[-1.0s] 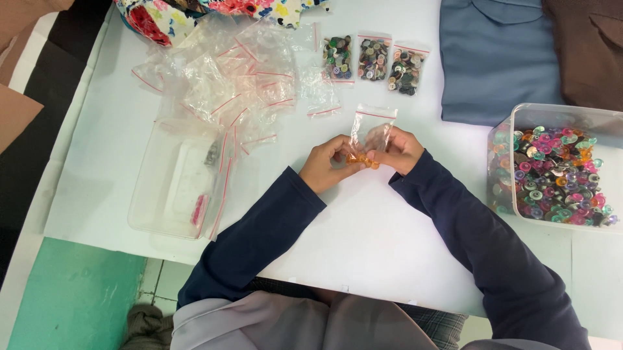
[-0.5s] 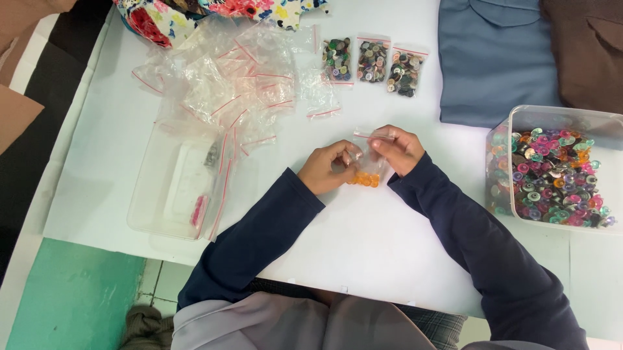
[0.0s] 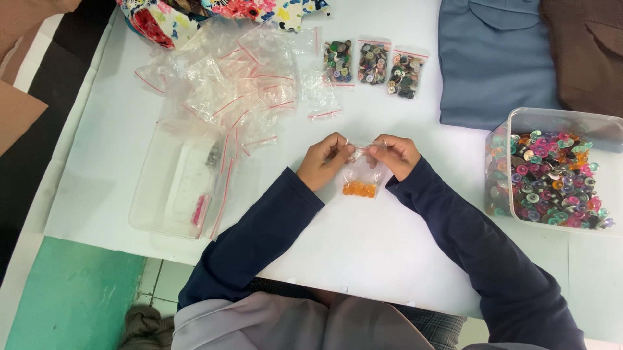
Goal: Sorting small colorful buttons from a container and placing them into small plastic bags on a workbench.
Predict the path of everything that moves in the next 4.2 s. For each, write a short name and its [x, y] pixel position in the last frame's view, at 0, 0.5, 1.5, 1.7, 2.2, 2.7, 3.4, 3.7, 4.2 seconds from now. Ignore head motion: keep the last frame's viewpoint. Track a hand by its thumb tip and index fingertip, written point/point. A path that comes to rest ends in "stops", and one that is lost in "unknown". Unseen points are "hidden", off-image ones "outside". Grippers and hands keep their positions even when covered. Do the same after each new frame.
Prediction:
small zip bag of orange buttons: [362, 174] [359, 178] [337, 186] [307, 203] [147, 200] [193, 188] [197, 183] stops
left hand: [351, 149]/[350, 154] [352, 150]/[348, 155] [342, 177]/[330, 181] [308, 219]/[294, 209] [132, 222]/[121, 209] [178, 196]/[185, 185] [190, 205]/[191, 189] [192, 195]/[192, 177] [187, 191]/[196, 173]
right hand: [369, 148]/[367, 154] [365, 152]/[363, 159] [351, 181]/[348, 175] [318, 201]/[312, 197] [155, 173]/[150, 175] [187, 171]/[179, 172] [205, 168]/[199, 171] [202, 175]/[199, 176] [205, 171]/[202, 182]

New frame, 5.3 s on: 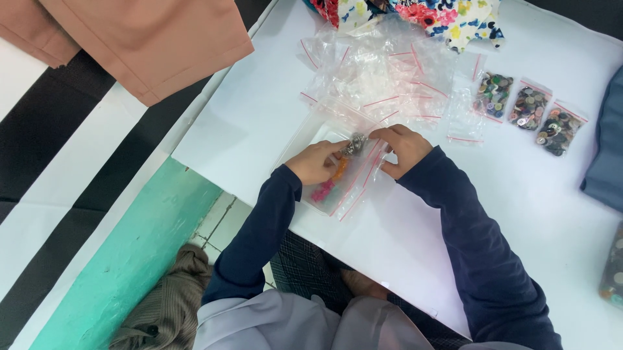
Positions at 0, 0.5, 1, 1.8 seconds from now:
left hand: [338, 169]/[350, 143] [335, 169]/[350, 142] [334, 167]/[347, 141] [338, 168]/[335, 160]
right hand: [375, 162]/[372, 138] [379, 158]/[372, 122] [391, 154]/[376, 131] [373, 188]/[368, 152]

